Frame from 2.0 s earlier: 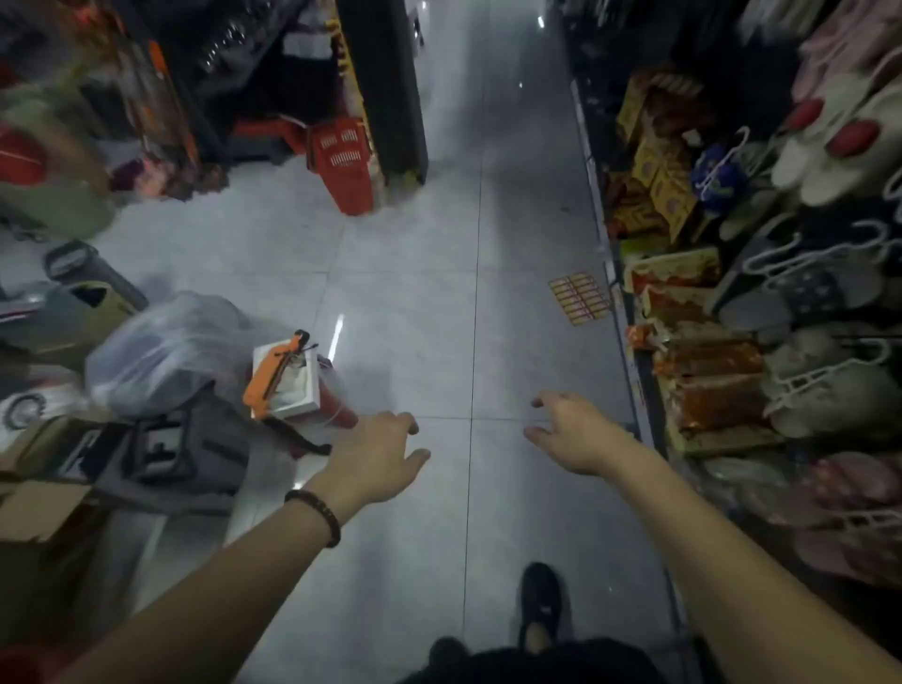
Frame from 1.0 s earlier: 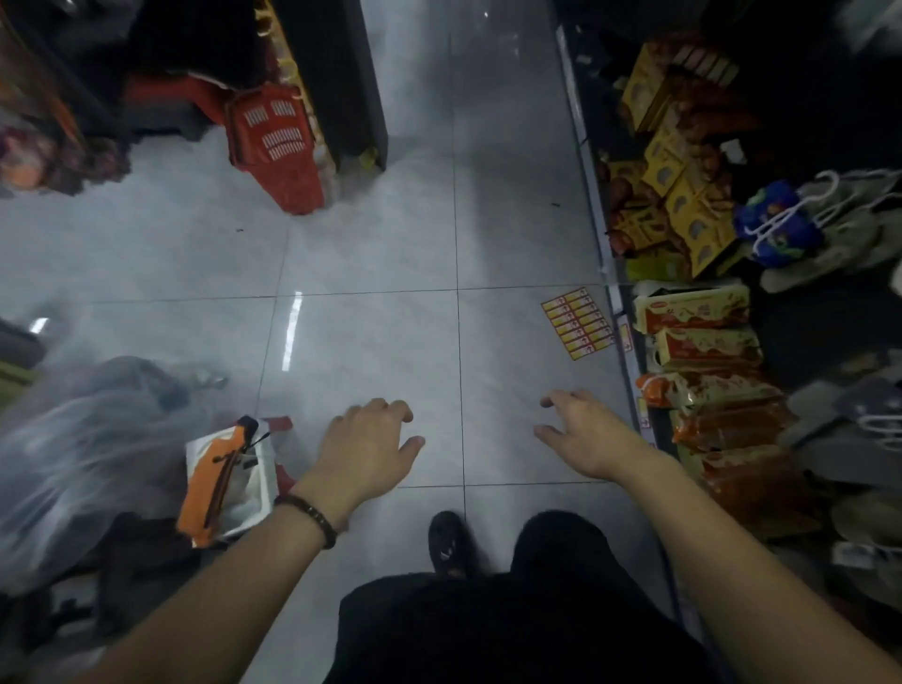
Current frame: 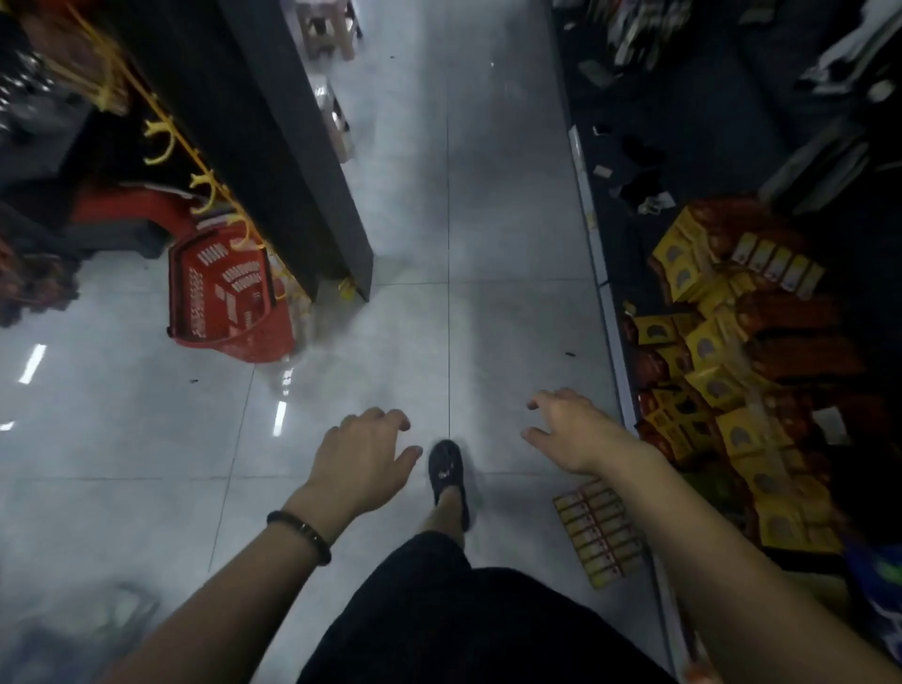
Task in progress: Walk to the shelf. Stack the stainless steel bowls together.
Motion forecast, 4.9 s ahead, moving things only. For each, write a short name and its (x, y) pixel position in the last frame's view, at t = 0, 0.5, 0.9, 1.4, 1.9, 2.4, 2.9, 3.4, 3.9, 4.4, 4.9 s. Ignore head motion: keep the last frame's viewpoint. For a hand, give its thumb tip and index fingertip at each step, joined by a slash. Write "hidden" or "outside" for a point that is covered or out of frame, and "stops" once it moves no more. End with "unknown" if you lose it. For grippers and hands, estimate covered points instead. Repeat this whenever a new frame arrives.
left hand: (421, 445)/(406, 422) (437, 209)/(426, 206) (458, 88)/(445, 94) (417, 5)/(406, 17) outside outside outside outside outside outside outside
right hand: (523, 428)/(532, 403) (529, 221)/(540, 218) (539, 106)/(546, 110) (467, 1)/(475, 8) outside outside outside outside outside outside outside

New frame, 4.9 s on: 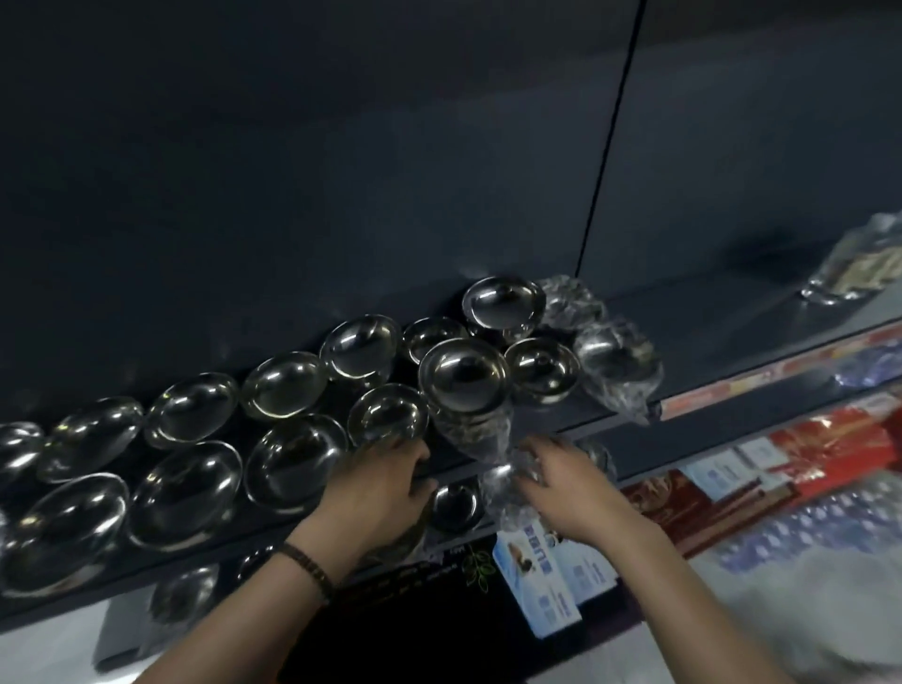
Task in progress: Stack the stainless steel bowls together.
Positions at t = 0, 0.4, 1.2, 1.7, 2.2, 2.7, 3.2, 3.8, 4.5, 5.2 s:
stainless steel bowl: (503, 303) (503, 303) (503, 303) (504, 301) (501, 288) (468, 363) (467, 366) (468, 367) (466, 367) hidden
stainless steel bowl: (361, 348) (361, 348) (361, 348) (361, 348) (361, 348) (361, 348) (361, 348) (362, 344) (395, 308) (466, 362)
left hand: (439, 476)/(429, 450) (448, 424)/(441, 400) (448, 407)/(443, 373) (443, 405)/(438, 394) (443, 381)/(434, 394) (437, 357)/(422, 394) (435, 382)/(425, 395) (375, 371)/(372, 360) (390, 345)/(396, 337) (457, 396)/(469, 388)
right hand: (513, 472)/(515, 446) (499, 429)/(503, 398) (499, 387)/(503, 385) (531, 330)/(533, 323) (518, 335)/(518, 323) (494, 415)/(489, 398) (492, 408)/(507, 366) (482, 410)/(506, 363) (500, 384)/(496, 377) (515, 368)/(504, 378)

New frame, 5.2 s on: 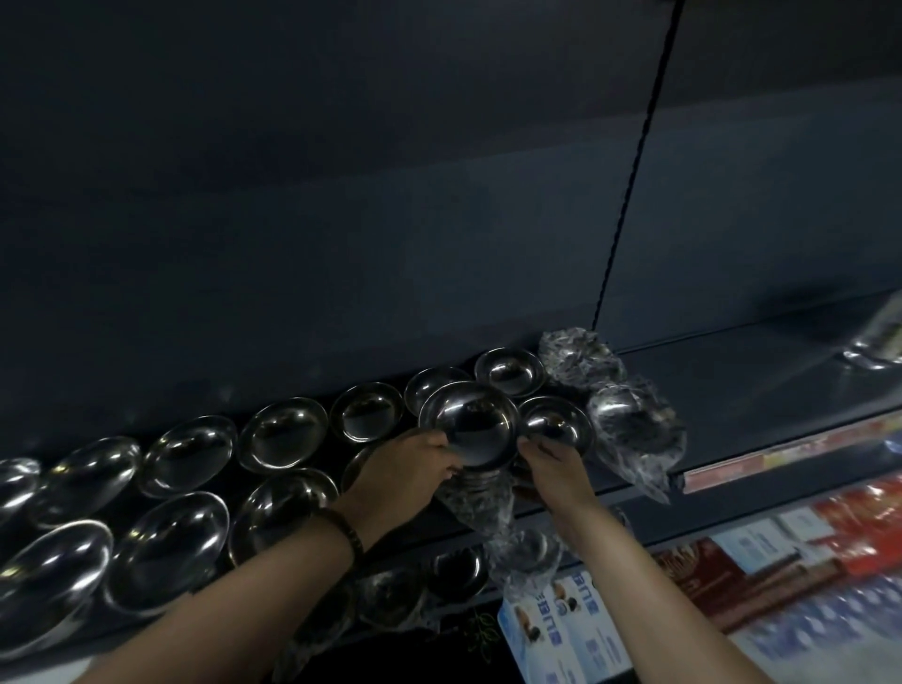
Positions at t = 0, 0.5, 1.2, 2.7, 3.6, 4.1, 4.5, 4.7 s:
stainless steel bowl: (469, 424) (471, 426) (390, 402) (267, 506) (263, 500) (259, 499) (251, 500) (249, 518)
stainless steel bowl: (283, 434) (283, 434) (283, 434) (283, 434) (283, 434) (277, 428) (255, 393) (251, 440)
left hand: (454, 469)/(467, 460) (429, 416)/(428, 450) (330, 406)/(348, 429) (220, 520)/(214, 536) (270, 562)/(234, 491) (268, 560)/(235, 494) (248, 546)/(228, 493) (188, 496)/(198, 482)
right hand: (519, 438)/(507, 448) (512, 445)/(504, 447) (439, 406)/(434, 407) (329, 484)/(332, 508) (317, 456)/(312, 451) (302, 428)/(302, 434) (287, 408)/(285, 417) (287, 458)/(285, 467)

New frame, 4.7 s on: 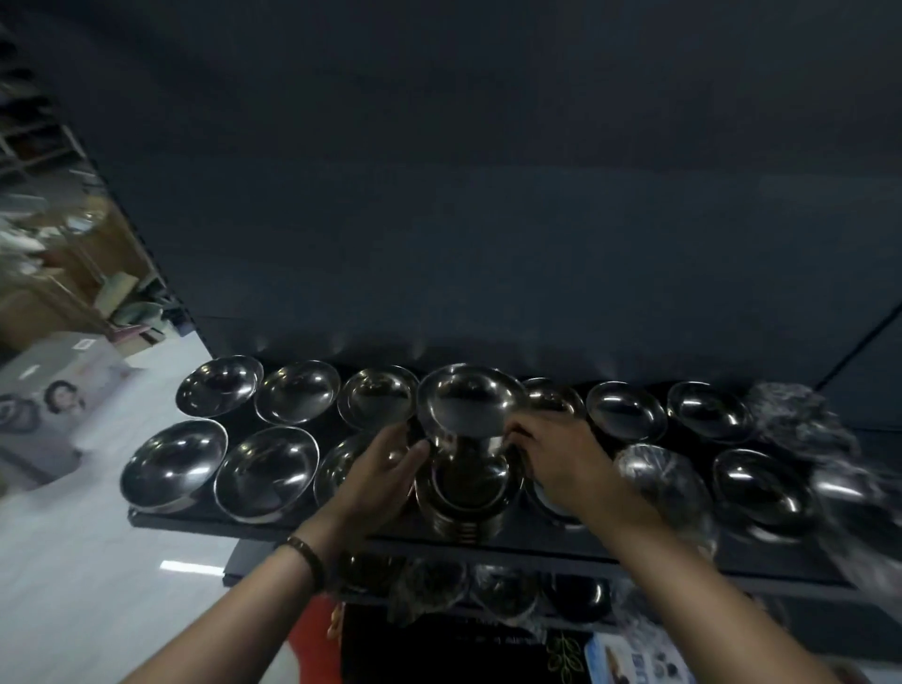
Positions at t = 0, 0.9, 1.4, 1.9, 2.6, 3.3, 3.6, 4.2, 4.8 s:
stainless steel bowl: (471, 406) (470, 463) (467, 445) (467, 445) (465, 446) hidden hidden hidden hidden
stainless steel bowl: (345, 468) (345, 468) (345, 468) (367, 477) (391, 393) (467, 437) stops
left hand: (429, 444)/(416, 430) (440, 492)/(438, 454) (409, 478)/(410, 466) (359, 522)/(367, 520) (389, 453)/(406, 435) (441, 491)/(472, 480) (453, 495)/(473, 493) (365, 440)/(364, 427) (364, 435)/(367, 434)
right hand: (511, 436)/(511, 445) (501, 520)/(498, 496) (490, 498)/(491, 479) (487, 503)/(497, 470) (501, 491)/(512, 452) (515, 492)/(527, 442) (494, 496)/(505, 446) (477, 494)/(491, 463) (476, 495)/(503, 436)

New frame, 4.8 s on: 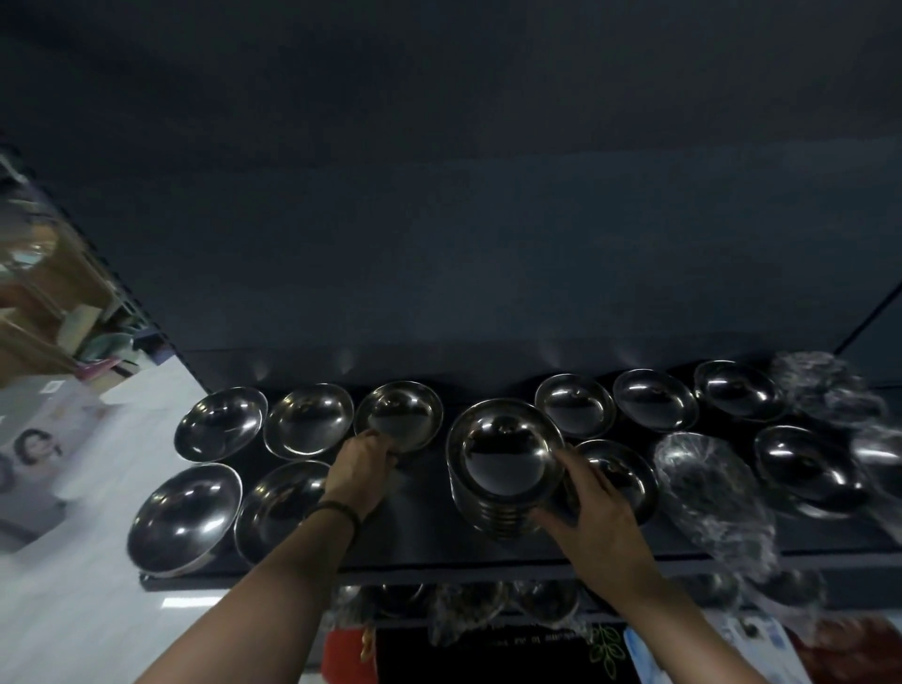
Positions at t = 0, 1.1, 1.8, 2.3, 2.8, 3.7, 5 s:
stainless steel bowl: (399, 416) (516, 435) (493, 443) (415, 428) (405, 428) (409, 429) hidden
stainless steel bowl: (278, 508) (278, 508) (278, 508) (278, 508) (301, 503) (297, 436) (407, 416)
left hand: (389, 459)/(392, 456) (499, 490)/(508, 486) (472, 501)/(483, 487) (358, 516)/(354, 474) (290, 562)/(299, 560) (289, 511)/(302, 497) (369, 473)/(374, 452)
right hand: (530, 514)/(549, 447) (578, 461)/(567, 461) (539, 467)/(541, 437) (455, 454)/(463, 432) (436, 469)/(459, 428) (433, 530)/(438, 460) (414, 539)/(429, 462)

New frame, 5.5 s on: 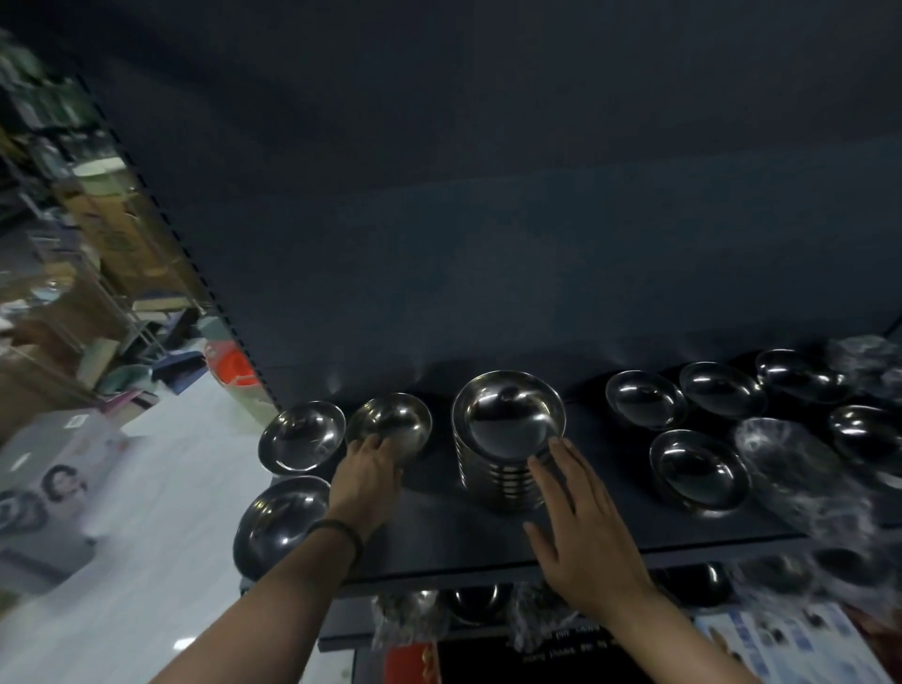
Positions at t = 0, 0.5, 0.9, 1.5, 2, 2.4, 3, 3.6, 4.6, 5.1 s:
stainless steel bowl: (389, 429) (388, 432) (394, 440) (441, 351) (501, 395) (506, 406) (490, 406) stops
stainless steel bowl: (279, 523) (279, 523) (279, 523) (279, 523) (279, 523) (279, 523) (279, 523) (287, 525) (253, 490) (357, 381)
left hand: (399, 471)/(392, 458) (395, 482)/(401, 470) (396, 478)/(401, 468) (440, 409)/(456, 393) (484, 456)/(510, 443) (496, 470)/(517, 463) (410, 509)/(406, 473) (326, 571)/(335, 533) (279, 529)/(276, 526) (377, 430)/(382, 429)
right hand: (528, 522)/(539, 458) (529, 519)/(537, 457) (531, 519)/(536, 458) (543, 513)/(546, 447) (559, 507)/(566, 431) (544, 515)/(547, 440) (534, 510)/(542, 440) (505, 436)/(517, 434) (441, 466)/(461, 413) (461, 484)/(467, 419)

